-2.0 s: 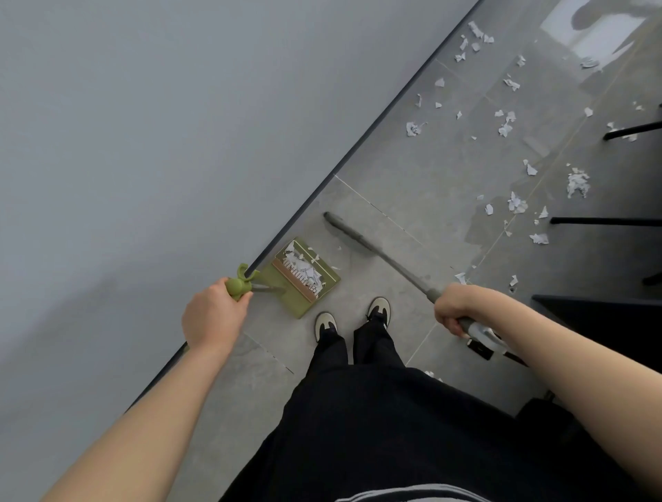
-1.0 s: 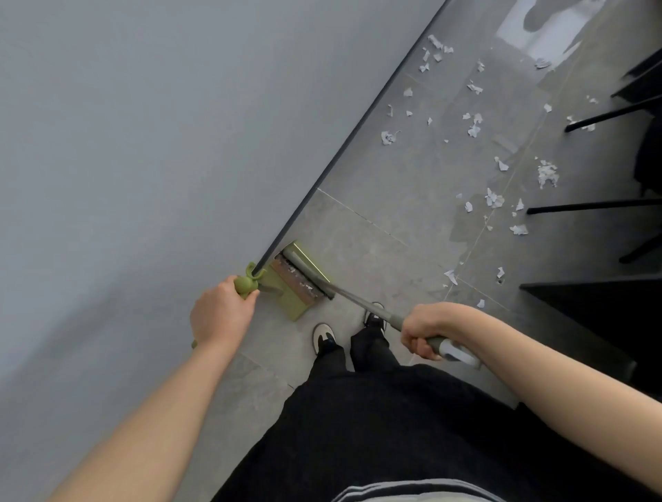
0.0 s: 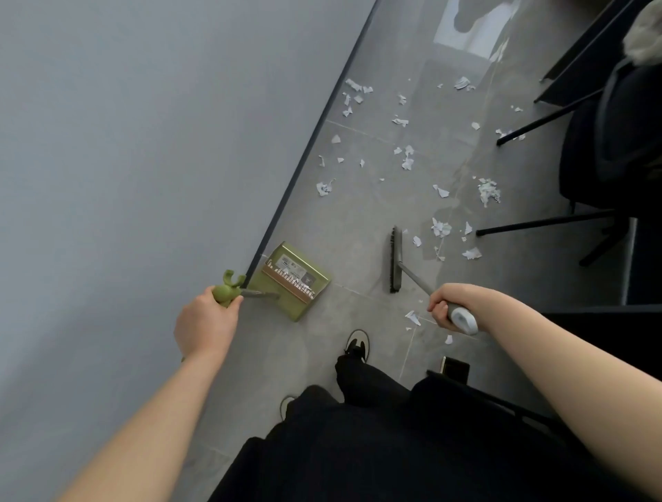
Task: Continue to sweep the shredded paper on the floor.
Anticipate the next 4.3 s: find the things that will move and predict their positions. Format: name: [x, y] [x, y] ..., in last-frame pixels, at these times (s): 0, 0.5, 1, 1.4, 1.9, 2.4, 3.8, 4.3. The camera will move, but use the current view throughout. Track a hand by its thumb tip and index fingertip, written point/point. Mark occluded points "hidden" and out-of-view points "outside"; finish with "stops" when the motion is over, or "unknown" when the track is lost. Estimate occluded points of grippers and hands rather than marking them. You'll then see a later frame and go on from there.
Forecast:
green long-handled dustpan: [289, 285] [321, 219] [314, 150] [326, 127] [358, 103] [376, 97] [413, 52] [421, 35]
grey broom with white-tipped handle: [409, 272] [441, 224] [397, 153] [407, 104] [459, 66] [444, 68] [462, 20] outside
left hand: [239, 295]/[224, 300] [269, 222]/[254, 229] [260, 148]/[249, 158] [279, 123]/[269, 133] [323, 103]/[313, 112] [346, 102]/[333, 109] [387, 58]/[379, 68] [393, 46]/[394, 46]
right hand: [434, 314]/[435, 307] [454, 261]/[458, 249] [409, 183]/[413, 169] [419, 139]/[423, 125] [474, 89]/[474, 80] [471, 93]/[470, 88] [494, 35]/[491, 46] [483, 13]/outside

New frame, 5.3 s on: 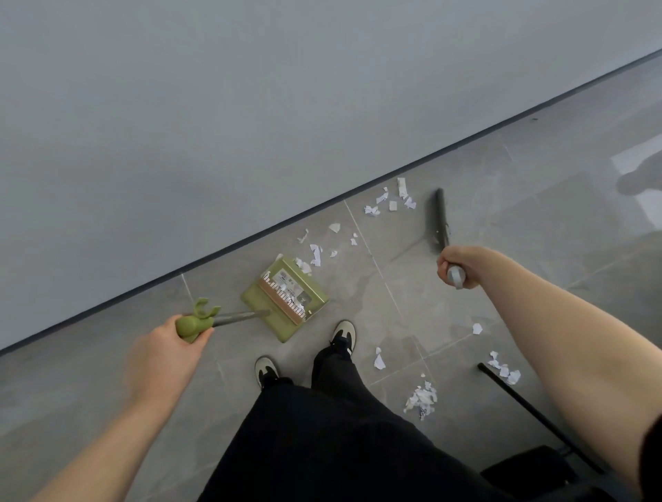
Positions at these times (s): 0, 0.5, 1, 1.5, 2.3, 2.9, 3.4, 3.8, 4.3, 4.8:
green long-handled dustpan: [281, 302] [229, 328] [152, 378] [122, 404] [128, 411] [132, 415] [130, 418] [125, 419] [115, 425] [110, 425]
grey broom with white-tipped handle: [445, 235] [382, 249] [297, 306] [238, 357] [240, 343] [265, 357] [234, 386] [169, 432] [158, 433] [193, 398]
left hand: [209, 327]/[192, 328] [152, 358]/[134, 357] [74, 408]/[61, 408] [51, 431]/[36, 433] [54, 441]/[41, 444] [65, 441]/[52, 438] [61, 435]/[46, 439] [64, 429]/[49, 428] [51, 440]/[40, 438] [46, 442]/[36, 438]
right hand: [448, 270]/[444, 265] [398, 290]/[393, 287] [322, 359]/[315, 363] [284, 409]/[271, 410] [298, 398]/[294, 401] [325, 418]/[317, 424] [261, 453]/[254, 451] [209, 495]/outside [218, 478]/[203, 483] [231, 456]/[233, 452]

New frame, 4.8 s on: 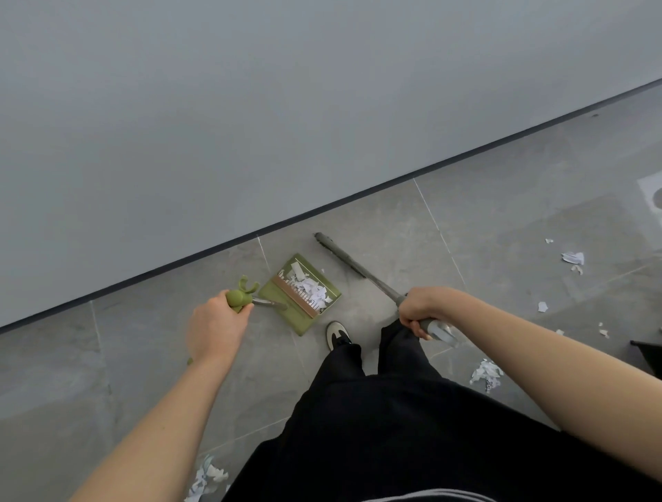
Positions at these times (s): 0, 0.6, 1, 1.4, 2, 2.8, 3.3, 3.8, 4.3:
green long-handled dustpan: [296, 298] [309, 294] [365, 263] [453, 235] [581, 200] outside outside outside outside
grey broom with white-tipped handle: [372, 278] [368, 307] [447, 271] [575, 255] outside outside outside outside outside
left hand: [249, 302]/[236, 301] [262, 294]/[246, 295] [317, 262]/[301, 261] [405, 224]/[387, 223] [544, 175]/[525, 168] [661, 113]/[646, 103] outside/[649, 95] [657, 104]/[643, 98] [645, 105]/[631, 98]
right hand: [418, 322]/[409, 327] [425, 346]/[417, 345] [502, 325]/[498, 321] [593, 313]/[597, 309] outside outside outside outside outside

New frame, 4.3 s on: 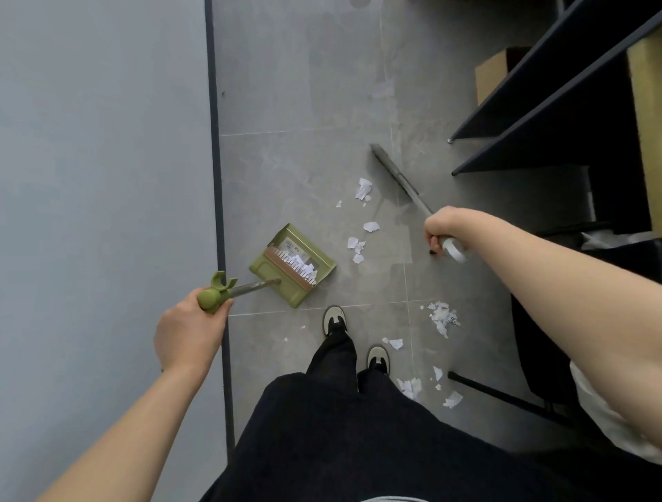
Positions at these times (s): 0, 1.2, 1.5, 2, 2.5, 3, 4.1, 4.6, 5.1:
green long-handled dustpan: [290, 269] [308, 396] [311, 444] outside outside outside outside outside outside
grey broom with white-tipped handle: [414, 197] [430, 357] [435, 416] outside outside outside outside outside outside
left hand: [227, 296]/[212, 296] [248, 447]/[229, 445] [249, 501]/[228, 499] outside outside outside outside outside outside
right hand: [437, 239]/[430, 241] [489, 409]/[493, 412] [517, 492]/[514, 489] outside outside outside outside outside outside

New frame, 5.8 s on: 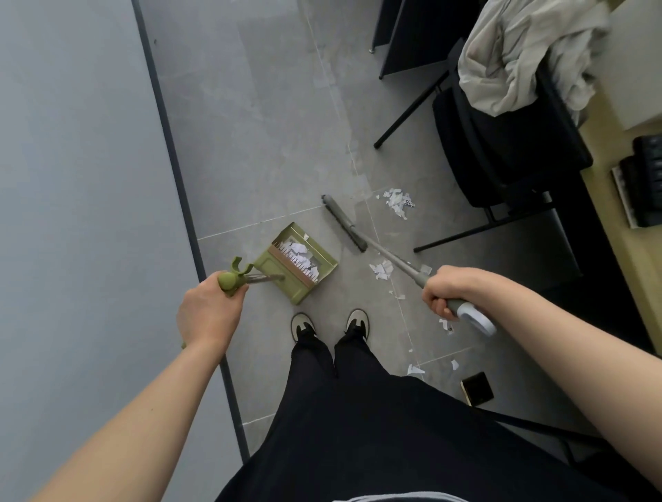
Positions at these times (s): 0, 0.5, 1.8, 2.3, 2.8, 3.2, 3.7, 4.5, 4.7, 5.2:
green long-handled dustpan: [293, 267] [319, 263] [309, 284] [281, 284] [278, 278] [278, 283] [290, 293] [343, 344] [354, 352] [376, 356]
grey broom with white-tipped handle: [381, 249] [459, 214] [390, 243] [391, 229] [323, 284] [331, 278] [401, 268] [465, 337] [479, 353] [521, 337]
left hand: [243, 279]/[230, 283] [268, 278]/[252, 281] [257, 302]/[242, 306] [230, 300]/[216, 307] [228, 287]/[215, 293] [232, 297]/[220, 299] [242, 306]/[227, 307] [298, 367]/[279, 372] [307, 372]/[288, 376] [321, 381]/[300, 380]
right hand: [436, 303]/[429, 302] [478, 255]/[471, 254] [436, 277]/[432, 275] [414, 268]/[409, 266] [383, 327]/[375, 326] [398, 321]/[393, 322] [449, 315]/[441, 317] [521, 392]/[507, 395] [547, 403]/[534, 405] [575, 392]/[573, 403]

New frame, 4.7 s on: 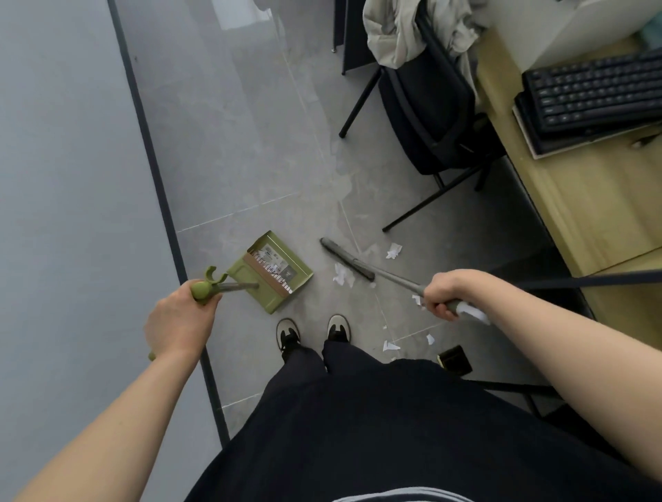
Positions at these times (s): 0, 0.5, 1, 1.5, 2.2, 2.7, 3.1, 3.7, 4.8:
green long-handled dustpan: [266, 275] [286, 278] [265, 310] [227, 377] [235, 423] [272, 471] [292, 491] [311, 501] outside
grey broom with white-tipped handle: [385, 273] [425, 257] [402, 300] [363, 372] [351, 381] [400, 424] [438, 452] [481, 451] outside
left hand: [216, 288]/[201, 294] [228, 295]/[211, 297] [210, 324]/[196, 328] [174, 391]/[160, 394] [176, 455]/[163, 461] outside outside outside outside
right hand: [444, 310]/[435, 314] [475, 301]/[470, 310] [453, 354]/[445, 359] [419, 446]/[429, 449] [413, 443]/[409, 455] [483, 488]/[478, 461] outside outside outside

